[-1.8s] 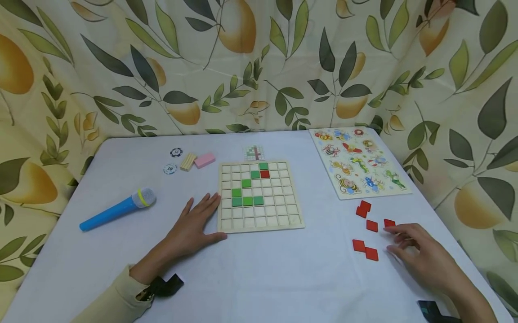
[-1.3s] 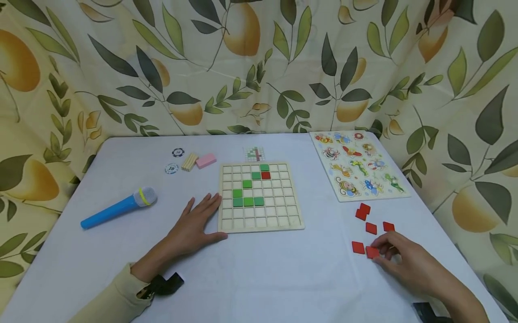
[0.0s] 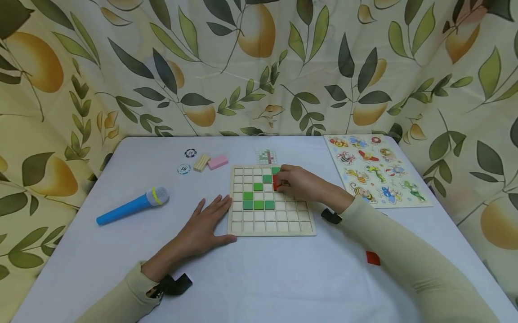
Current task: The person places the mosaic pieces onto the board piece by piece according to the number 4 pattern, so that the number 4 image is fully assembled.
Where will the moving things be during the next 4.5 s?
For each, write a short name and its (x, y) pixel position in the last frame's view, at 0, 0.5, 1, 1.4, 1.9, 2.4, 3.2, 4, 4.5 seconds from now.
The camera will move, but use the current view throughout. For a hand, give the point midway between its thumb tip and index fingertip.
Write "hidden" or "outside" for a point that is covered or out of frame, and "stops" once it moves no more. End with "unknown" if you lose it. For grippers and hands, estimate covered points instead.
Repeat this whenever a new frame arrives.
red square mosaic tile: (373, 258) (373, 258) (373, 258) (373, 255) (341, 218) (281, 198) stops
right hand: (287, 191) (308, 196) (386, 251) (380, 258) (349, 224) (291, 202) (293, 200) (390, 216) (398, 223)

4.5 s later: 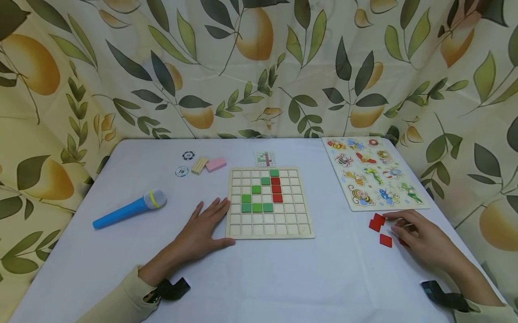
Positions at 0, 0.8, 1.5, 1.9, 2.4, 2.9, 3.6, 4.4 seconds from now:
red square mosaic tile: hidden (403, 238) (320, 215) (282, 209) (277, 206) stops
right hand: (396, 225) (410, 239) (332, 222) (293, 214) (288, 214) (352, 205) (394, 224) (386, 219)

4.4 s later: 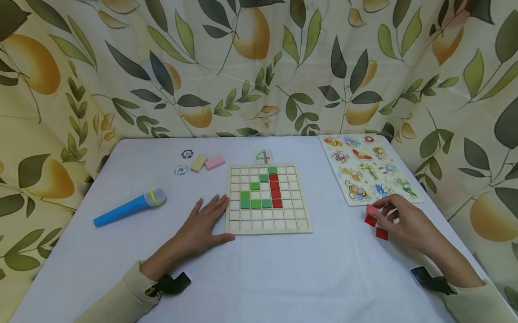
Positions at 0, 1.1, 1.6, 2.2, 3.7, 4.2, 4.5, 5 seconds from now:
red square mosaic tile: (372, 210) (277, 212) stops
red square mosaic tile: (381, 233) (381, 233) (381, 233) (381, 233) (280, 222) stops
right hand: (381, 213) (290, 218) (339, 209) (395, 233) (293, 228) (292, 230) (295, 228) (384, 198)

